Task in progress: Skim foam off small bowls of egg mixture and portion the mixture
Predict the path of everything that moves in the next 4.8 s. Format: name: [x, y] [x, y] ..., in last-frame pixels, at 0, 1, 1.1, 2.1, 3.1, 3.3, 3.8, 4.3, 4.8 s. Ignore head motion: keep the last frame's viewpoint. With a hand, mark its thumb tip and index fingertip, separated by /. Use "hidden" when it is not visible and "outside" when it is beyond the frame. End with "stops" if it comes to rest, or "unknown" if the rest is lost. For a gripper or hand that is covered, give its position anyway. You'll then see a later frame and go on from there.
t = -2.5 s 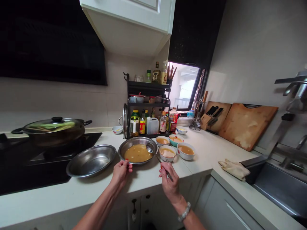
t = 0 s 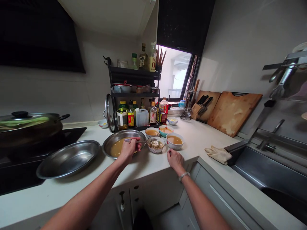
small metal ladle: [145, 142] [116, 138] [117, 137] [143, 141] [142, 140] [142, 139] [125, 134] [120, 136] [145, 141]
left hand: [138, 139]/[140, 138] [114, 138]/[117, 137] [113, 138]/[117, 136] [137, 136]/[139, 136] [133, 135]/[135, 134] [132, 134]/[135, 134] [115, 130]/[118, 130] [114, 140]/[119, 139] [140, 142]/[144, 141]

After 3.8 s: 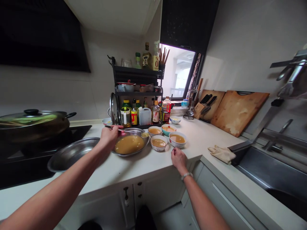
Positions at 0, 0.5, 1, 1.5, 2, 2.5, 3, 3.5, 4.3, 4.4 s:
small metal ladle: [130, 132] [125, 133] [149, 139] [146, 139] [136, 133] [125, 135] [147, 138] [147, 141] [138, 133] [133, 132]
left hand: [119, 128]/[123, 127] [119, 137]/[123, 136] [143, 139]/[147, 139] [137, 135]/[141, 134] [124, 130]/[127, 129] [120, 139]/[123, 138] [141, 138]/[145, 138] [139, 137]/[143, 137] [125, 130]/[129, 129] [120, 129]/[124, 128]

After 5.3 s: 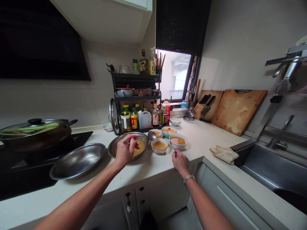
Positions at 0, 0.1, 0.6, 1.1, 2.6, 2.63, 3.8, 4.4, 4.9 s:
small metal ladle: [142, 138] [147, 141] [148, 142] [141, 139] [148, 145] [147, 144] [123, 139] [148, 143] [146, 143]
left hand: [133, 138]/[138, 138] [140, 141]/[144, 140] [140, 139]/[143, 139] [129, 135]/[132, 134] [141, 141]/[144, 142] [140, 141]/[143, 141] [117, 147]/[121, 145] [142, 143]/[146, 143] [138, 139]/[141, 139]

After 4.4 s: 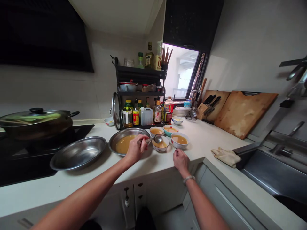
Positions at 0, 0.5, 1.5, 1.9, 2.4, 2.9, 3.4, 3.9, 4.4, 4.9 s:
small metal ladle: [150, 140] [148, 140] [124, 137] [132, 134] [152, 143] [148, 141] [137, 136] [124, 139] [125, 141] [129, 140]
left hand: [144, 139]/[148, 140] [140, 136]/[143, 136] [115, 139]/[120, 138] [122, 136]/[127, 135] [149, 143]/[152, 144] [137, 137]/[141, 136] [124, 133]/[127, 132] [120, 143]/[124, 142] [119, 143]/[123, 143] [121, 142]/[125, 141]
right hand: [176, 151]/[175, 154] [176, 151]/[175, 154] [176, 151]/[174, 153] [176, 151]/[175, 154] [176, 151]/[175, 154] [176, 151]/[175, 154] [176, 151]/[175, 154] [148, 159]/[148, 164] [139, 149]/[142, 152] [139, 151]/[140, 155]

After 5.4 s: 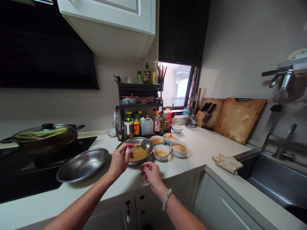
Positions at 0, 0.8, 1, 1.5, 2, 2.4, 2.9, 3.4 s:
small metal ladle: [137, 147] [156, 151] [153, 151] [148, 147] [129, 146] [140, 143] [155, 151] [150, 149]
left hand: [129, 147]/[133, 147] [152, 148]/[155, 150] [144, 145]/[147, 145] [137, 141]/[140, 140] [122, 145]/[126, 145] [131, 146]/[135, 145] [151, 150]/[154, 151] [141, 144]/[144, 144]
right hand: [143, 165]/[143, 165] [173, 160]/[170, 161] stops

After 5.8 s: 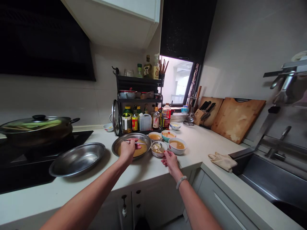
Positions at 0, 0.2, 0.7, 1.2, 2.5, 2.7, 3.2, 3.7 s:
small metal ladle: [145, 144] [139, 144] [128, 144] [144, 145] [137, 143] [128, 142] [132, 144] [150, 154]
left hand: [134, 140]/[138, 139] [126, 139]/[129, 138] [123, 144]/[126, 144] [136, 147]/[141, 147] [124, 140]/[128, 139] [119, 141]/[123, 140] [128, 149]/[132, 147] [149, 159]/[153, 159]

